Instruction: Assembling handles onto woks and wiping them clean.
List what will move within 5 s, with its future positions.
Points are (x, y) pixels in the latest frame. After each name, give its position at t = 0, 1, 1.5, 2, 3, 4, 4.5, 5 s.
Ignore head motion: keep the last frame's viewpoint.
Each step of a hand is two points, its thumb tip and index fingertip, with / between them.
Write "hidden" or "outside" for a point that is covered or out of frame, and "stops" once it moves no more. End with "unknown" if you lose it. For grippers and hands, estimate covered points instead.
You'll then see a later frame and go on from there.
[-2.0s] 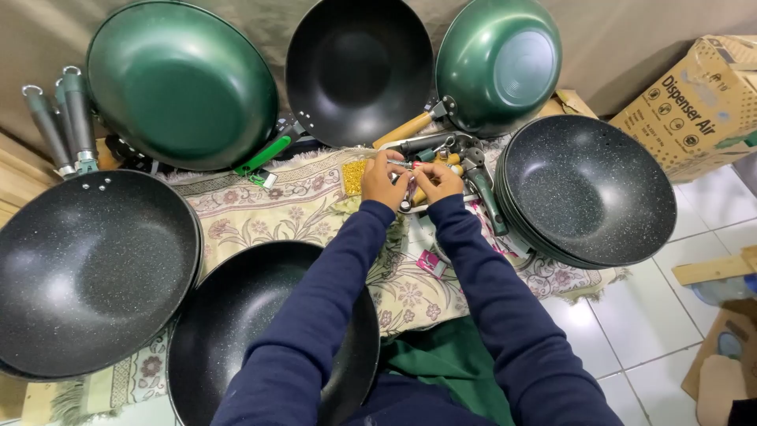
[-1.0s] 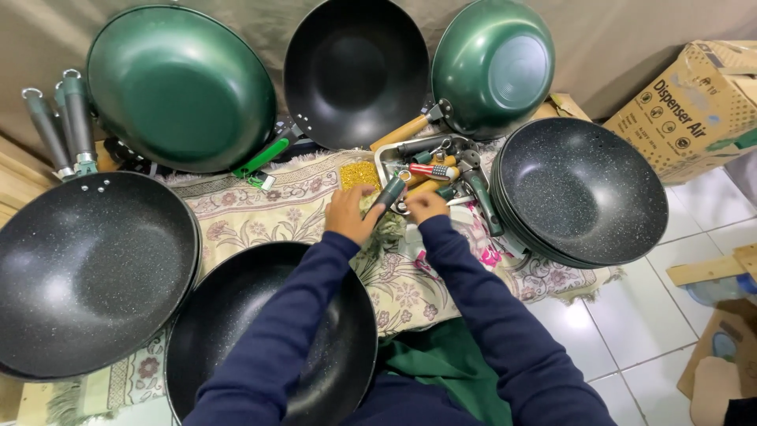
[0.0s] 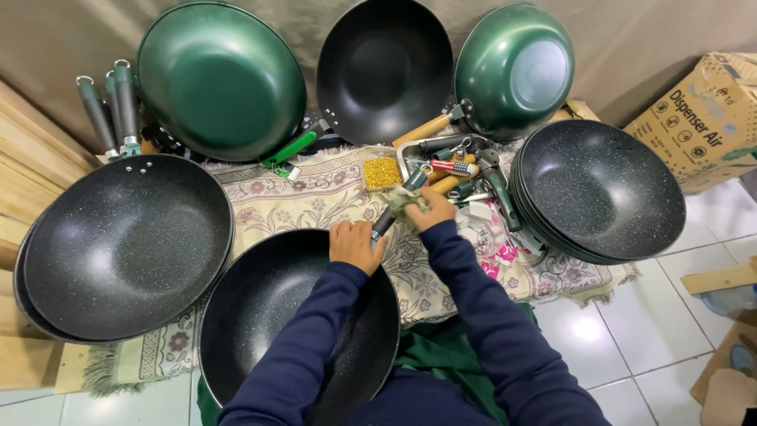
crumpled pale green wiping cloth: (403, 201) (380, 214) (388, 197) (392, 192) (393, 181) (395, 179) (382, 203) (410, 170)
left hand: (387, 238)/(372, 226) (371, 241)/(366, 239) (382, 239)/(366, 234) (382, 237)/(366, 234) (382, 235)/(363, 232) (382, 235)/(363, 233) (373, 235)/(363, 232) (381, 235)/(363, 233)
right hand: (406, 207)/(413, 195) (352, 228)/(364, 219) (371, 203)/(382, 188) (382, 197)/(389, 189) (380, 187)/(389, 178) (382, 182)/(392, 174) (358, 205)/(381, 199) (394, 164)/(427, 174)

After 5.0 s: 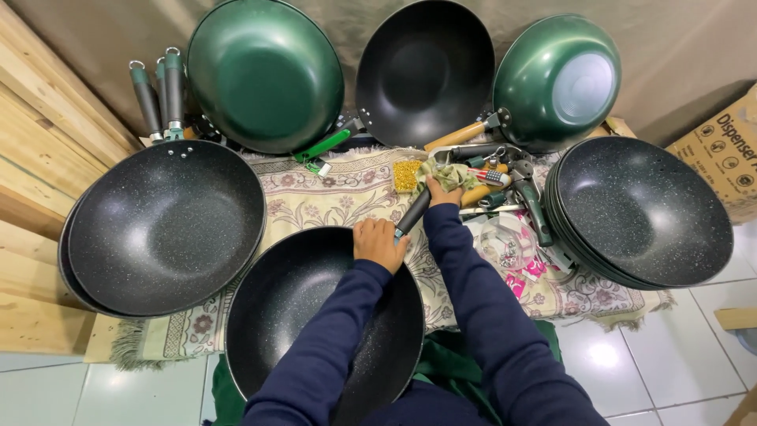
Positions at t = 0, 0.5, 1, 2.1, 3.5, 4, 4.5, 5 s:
green wok with black speckled interior and dark handle: (324, 321) (323, 324) (371, 278) (373, 269) stops
crumpled pale green wiping cloth: (445, 175) (425, 208) (451, 171) (383, 215) (341, 218) (335, 293) (392, 303) (369, 223)
left hand: (408, 238)/(391, 234) (406, 247)/(393, 237) (353, 229)/(342, 192) (339, 227)/(328, 191) (346, 218)/(328, 196) stops
right hand: (427, 168)/(458, 180) (401, 215)/(439, 211) (442, 183)/(479, 155) (372, 262)/(377, 218) (358, 222)/(355, 206) (328, 291)/(325, 287) (408, 306)/(400, 289) (387, 222)/(376, 206)

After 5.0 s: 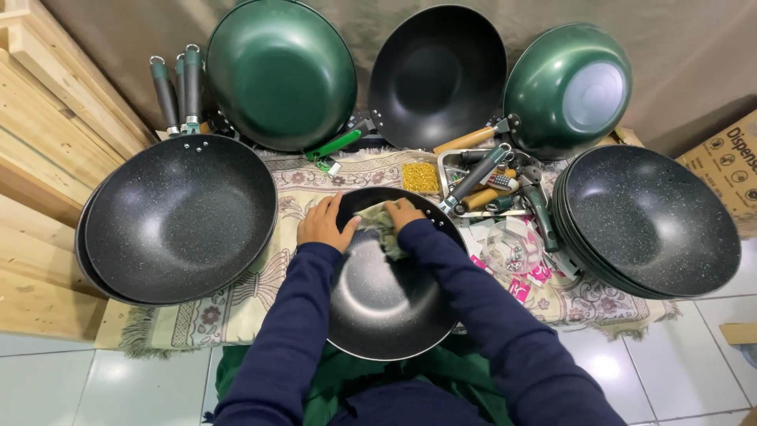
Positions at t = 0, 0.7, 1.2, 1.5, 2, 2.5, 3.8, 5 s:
crumpled pale green wiping cloth: (378, 225) (341, 284) (381, 200) (349, 206) (369, 308) (413, 212) (373, 211) (418, 235)
right hand: (397, 225)/(386, 208) (333, 241)/(341, 228) (386, 213)/(387, 198) (339, 262)/(335, 219) (383, 333)/(358, 312) (424, 227)/(420, 218) (371, 210)/(380, 212) (428, 236)/(421, 225)

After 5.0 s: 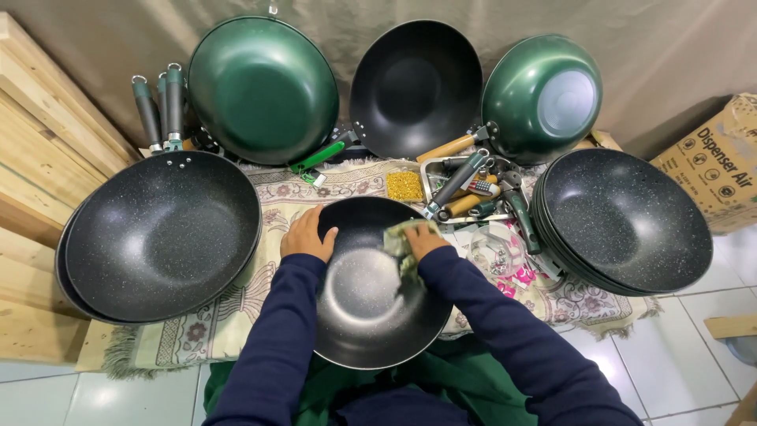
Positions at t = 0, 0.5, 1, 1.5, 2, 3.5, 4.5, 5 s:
green wok with black speckled interior and dark handle: (369, 282) (371, 283) (369, 284) (370, 285) (368, 291) (388, 225) stops
crumpled pale green wiping cloth: (406, 243) (394, 276) (422, 228) (445, 214) (444, 213) (445, 159) (443, 174) (395, 201)
left hand: (333, 230)/(320, 206) (334, 230)/(321, 206) (335, 233)/(321, 206) (335, 233)/(321, 207) (333, 239)/(326, 214) (357, 196)/(351, 194) (355, 200)/(364, 181) (356, 201)/(365, 184)
right hand: (416, 244)/(408, 233) (399, 264)/(390, 261) (425, 229)/(423, 225) (442, 235)/(449, 224) (438, 199)/(422, 194) (451, 161)/(458, 139) (433, 179)/(443, 170) (373, 212)/(367, 195)

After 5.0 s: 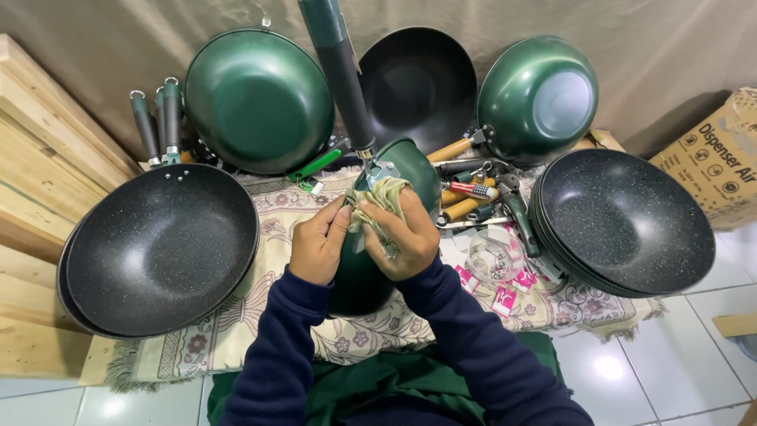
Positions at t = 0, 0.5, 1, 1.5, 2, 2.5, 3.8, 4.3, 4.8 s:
crumpled pale green wiping cloth: (382, 209) (385, 260) (432, 193) (446, 169) (428, 189) (451, 196) (418, 172) (450, 177) (382, 257)
left hand: (346, 210)/(355, 193) (346, 210)/(355, 194) (346, 215)/(352, 198) (348, 219)/(355, 203) (354, 228)/(360, 210) (343, 222)/(348, 204) stops
right hand: (361, 221)/(354, 205) (371, 284)/(365, 259) (423, 200)/(428, 185) (449, 168)/(446, 164) (413, 197)/(412, 177) (461, 191)/(459, 186) (409, 184)/(406, 158) (452, 175)/(453, 168) (364, 283)/(360, 258)

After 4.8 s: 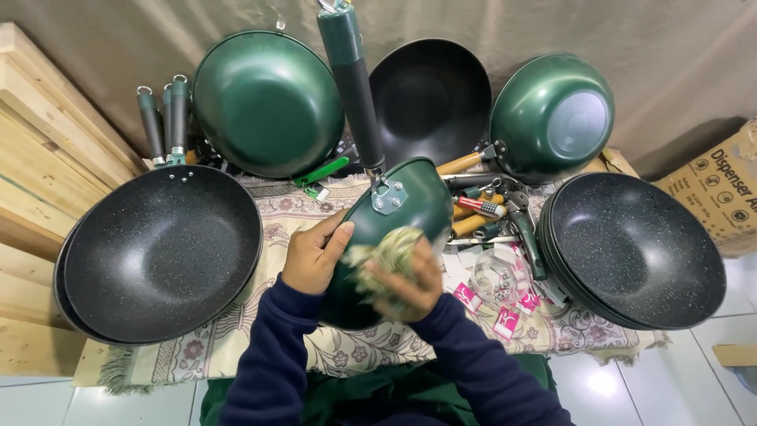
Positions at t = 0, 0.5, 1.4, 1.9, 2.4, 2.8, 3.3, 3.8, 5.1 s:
crumpled pale green wiping cloth: (388, 265) (453, 213) (448, 181) (382, 224) (386, 256) (450, 198) (441, 178) hidden hidden
left hand: (348, 228)/(355, 208) (348, 221)/(357, 204) (349, 218)/(356, 200) (349, 218)/(354, 199) (328, 213)/(333, 197) (341, 223)/(344, 204) (344, 230)/(349, 211) (342, 227)/(345, 205) (354, 225)/(345, 203)
right hand: (369, 291)/(367, 265) (457, 207)/(454, 198) (449, 180)/(449, 172) (359, 256)/(354, 218) (365, 282)/(360, 257) (448, 194)/(443, 180) (443, 177)/(439, 174) (425, 226)/(417, 234) (422, 266)/(421, 264)

